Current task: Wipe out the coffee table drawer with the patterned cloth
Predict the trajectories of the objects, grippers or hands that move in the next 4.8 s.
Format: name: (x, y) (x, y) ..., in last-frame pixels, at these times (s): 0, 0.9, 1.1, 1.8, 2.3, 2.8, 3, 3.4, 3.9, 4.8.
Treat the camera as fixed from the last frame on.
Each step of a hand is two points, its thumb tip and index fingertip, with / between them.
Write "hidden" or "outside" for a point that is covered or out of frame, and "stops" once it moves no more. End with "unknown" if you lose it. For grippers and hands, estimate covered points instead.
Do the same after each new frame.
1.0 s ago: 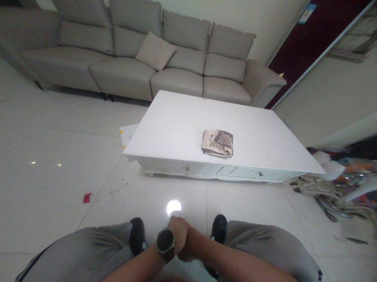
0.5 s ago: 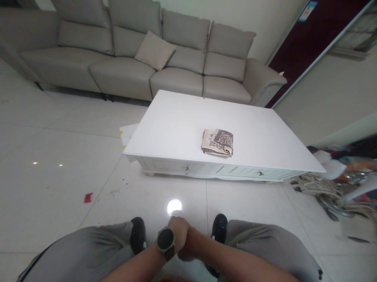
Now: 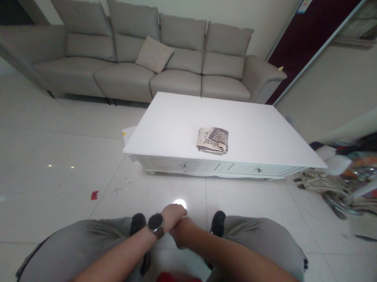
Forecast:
white drawer with wooden interior: (179, 165) (180, 164) (179, 164) (183, 173) (182, 176) (182, 177) (181, 179) (180, 181) (179, 185) (181, 190)
left hand: (179, 218)/(185, 219) (183, 177)/(186, 167) (183, 179)/(187, 169) (186, 197)/(189, 186) (183, 211)/(186, 197) (184, 211)/(185, 202) (183, 213)/(184, 205) (184, 218)/(186, 210) (189, 233)/(189, 224) (218, 163)/(218, 140)
right hand: (180, 244)/(174, 241) (175, 247)/(172, 244) (182, 237)/(179, 232) (191, 194)/(190, 184) (188, 198)/(188, 191) (188, 193)/(186, 193) (187, 195)/(184, 195) (186, 197)/(182, 198) (184, 207)/(181, 207) (183, 218)/(180, 215)

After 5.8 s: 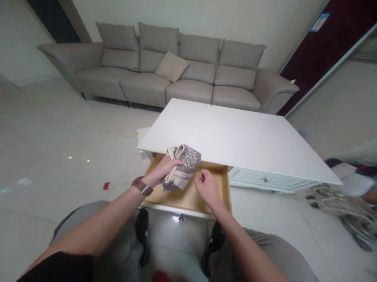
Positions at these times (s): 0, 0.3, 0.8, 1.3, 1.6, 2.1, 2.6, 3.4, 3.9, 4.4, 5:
brown and cream patterned cloth: (181, 167) (190, 173) (194, 175) (197, 168) (193, 165) (194, 168) (195, 171) (195, 169) (196, 169) (191, 172) (190, 171)
left hand: (187, 163)/(186, 156) (191, 169)/(194, 169) (192, 174)/(194, 169) (190, 171)/(195, 167) (186, 165)/(189, 158) (196, 175)/(202, 171) (184, 176)/(191, 166) (192, 177)/(195, 180) (191, 184)/(202, 185) (182, 160)/(180, 156) (189, 166)/(188, 162)
right hand: (196, 178)/(196, 179) (190, 173)/(197, 165) (197, 173)/(199, 166) (197, 170)/(197, 168) (197, 171)/(195, 166) (196, 171)/(194, 167) (198, 171)/(199, 168) (202, 171)/(200, 169) (198, 171)/(200, 166) (198, 171)/(199, 165) (194, 171)/(198, 164)

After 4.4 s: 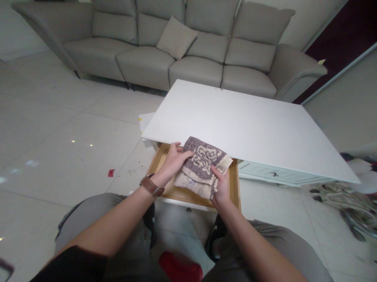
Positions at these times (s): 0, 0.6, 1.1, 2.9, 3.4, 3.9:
brown and cream patterned cloth: (202, 167) (201, 166) (201, 164) (164, 156) (175, 157) (184, 157)
left hand: (193, 153)/(190, 148) (202, 161)/(199, 155) (199, 171)/(195, 146) (169, 155)/(167, 153) unknown
right hand: (211, 166)/(211, 159) (207, 166)/(210, 158) (211, 164)/(206, 160) (195, 213)/(193, 203) (198, 205)/(194, 206) (199, 206)/(197, 207)

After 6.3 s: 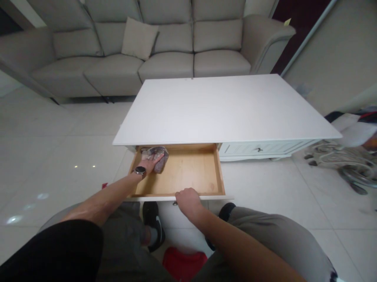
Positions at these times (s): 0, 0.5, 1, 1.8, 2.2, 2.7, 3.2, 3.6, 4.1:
brown and cream patterned cloth: (155, 158) (172, 159) (201, 159) (172, 161) (156, 162) (157, 162) (155, 175) (167, 172) (196, 171)
left hand: (156, 165)/(163, 154) (180, 170)/(178, 155) (211, 172)/(210, 155) unknown

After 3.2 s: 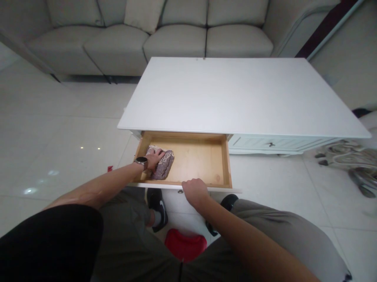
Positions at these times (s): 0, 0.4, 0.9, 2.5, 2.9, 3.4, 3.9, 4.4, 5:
brown and cream patterned cloth: (160, 162) (172, 160) (201, 162) (159, 149) (158, 162) (165, 162) (196, 165) (213, 167) (212, 150)
left hand: (153, 175)/(166, 154) (168, 172)/(177, 153) (200, 174)/(208, 154) (161, 160)/(164, 144) (151, 173)/(161, 154) (163, 174)/(169, 154) (193, 175)/(200, 156) (216, 176)/(216, 157) (213, 158)/(216, 143)

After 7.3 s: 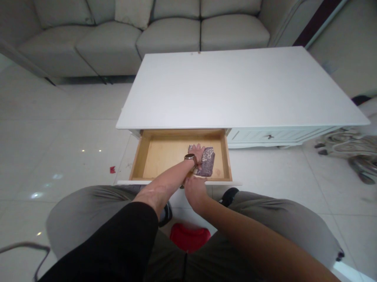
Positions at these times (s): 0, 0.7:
brown and cream patterned cloth: (201, 160) (210, 150)
left hand: (199, 170)/(204, 150) (216, 168)/(215, 145)

